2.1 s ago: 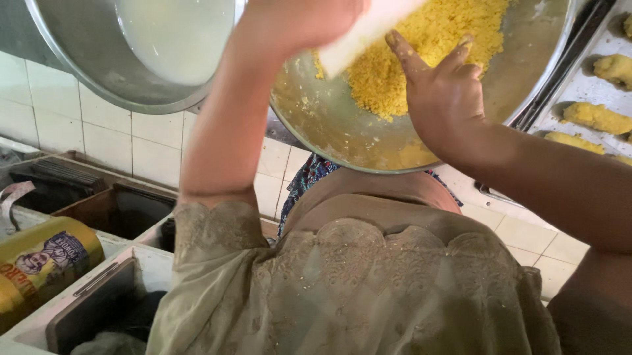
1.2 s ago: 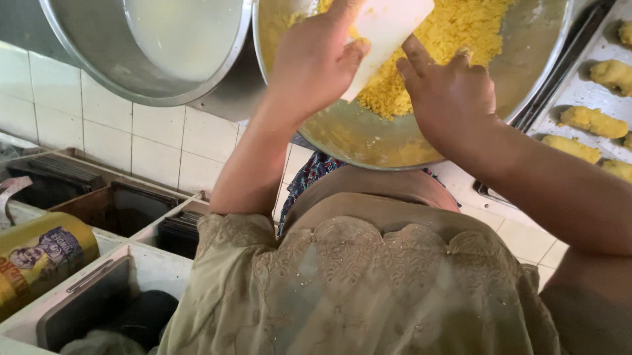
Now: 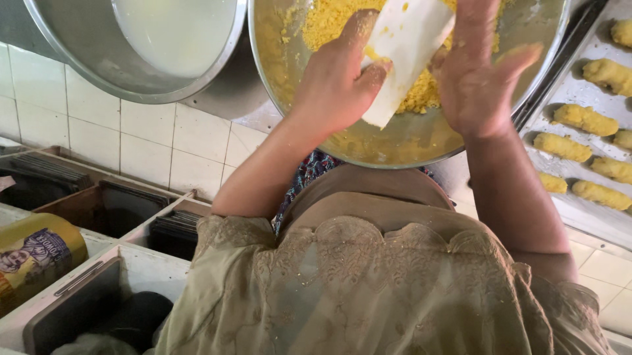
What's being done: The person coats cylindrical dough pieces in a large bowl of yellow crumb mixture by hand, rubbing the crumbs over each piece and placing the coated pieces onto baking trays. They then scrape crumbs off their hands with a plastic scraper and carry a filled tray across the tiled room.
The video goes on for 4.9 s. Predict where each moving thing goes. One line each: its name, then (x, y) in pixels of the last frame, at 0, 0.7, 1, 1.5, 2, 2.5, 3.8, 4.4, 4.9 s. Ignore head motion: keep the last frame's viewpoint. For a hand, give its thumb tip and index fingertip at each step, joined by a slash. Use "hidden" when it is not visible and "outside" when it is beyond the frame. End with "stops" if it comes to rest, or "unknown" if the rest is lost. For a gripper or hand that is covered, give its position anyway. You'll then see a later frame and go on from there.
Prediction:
white plastic scraper: (407, 51) (372, 19) (415, 47) (362, 24) (403, 56) (382, 35) (381, 27) (403, 46) (359, 32)
left hand: (386, 67)/(379, 17) (360, 38)/outside (391, 67)/(382, 10) (355, 40)/outside (381, 66)/(376, 22) (371, 40)/outside (372, 44)/outside (376, 49)/(379, 12) (352, 27)/(340, 0)
right hand: (595, 30)/outside (565, 55)/outside (557, 32)/outside (605, 29)/outside (523, 106)/outside (580, 89)/outside outside (407, 140)/(417, 113) (412, 131)/(426, 116)

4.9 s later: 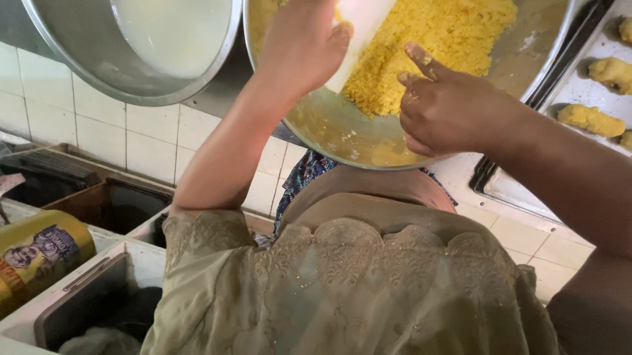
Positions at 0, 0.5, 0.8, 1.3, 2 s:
white plastic scraper: (360, 30) (424, 35) (393, 15) (377, 44) (372, 40)
left hand: (353, 25)/outside (383, 61)/(411, 0) (365, 35)/outside (357, 39)/outside (353, 27)/(351, 4)
right hand: (414, 129)/(428, 114) (414, 123)/(429, 111) (409, 129)/(423, 118) (441, 10)/(444, 6) (400, 52)/(394, 40)

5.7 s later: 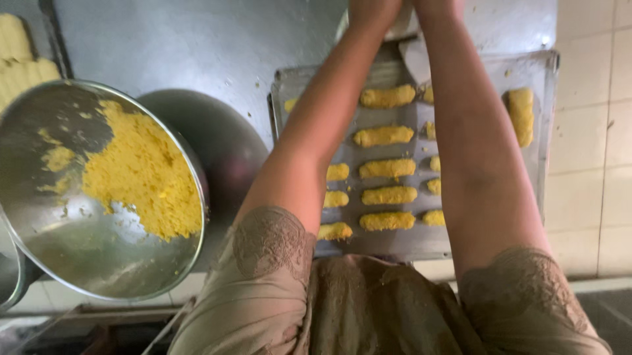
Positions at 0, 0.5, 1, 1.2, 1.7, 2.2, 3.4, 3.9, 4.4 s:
metal baking tray of coated dough rolls: (413, 153) (413, 153) (413, 153) (393, 144) (391, 135) (406, 129) (429, 166) (506, 170) outside

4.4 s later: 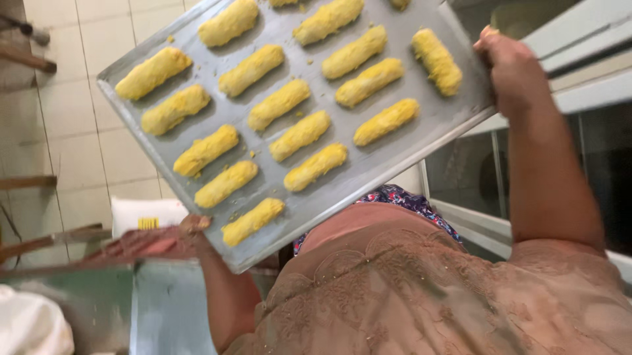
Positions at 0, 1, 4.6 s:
metal baking tray of coated dough rolls: (296, 99) outside outside
left hand: (175, 218)/(179, 215) outside outside

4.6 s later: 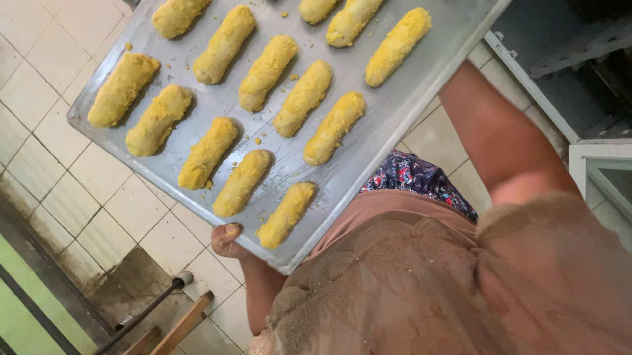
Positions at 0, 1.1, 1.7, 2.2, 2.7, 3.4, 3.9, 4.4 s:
metal baking tray of coated dough rolls: (276, 84) (576, 26) (566, 6) (565, 10) (561, 12) outside hidden hidden
left hand: (238, 217)/(244, 211) (498, 92)/(495, 72) (502, 67)/(504, 63) (507, 48)/(515, 47) (516, 45)/(511, 47) outside unknown
right hand: outside (609, 60)/(598, 38) (592, 35)/(588, 17) (603, 22)/(600, 5) (598, 49)/(597, 44) outside unknown

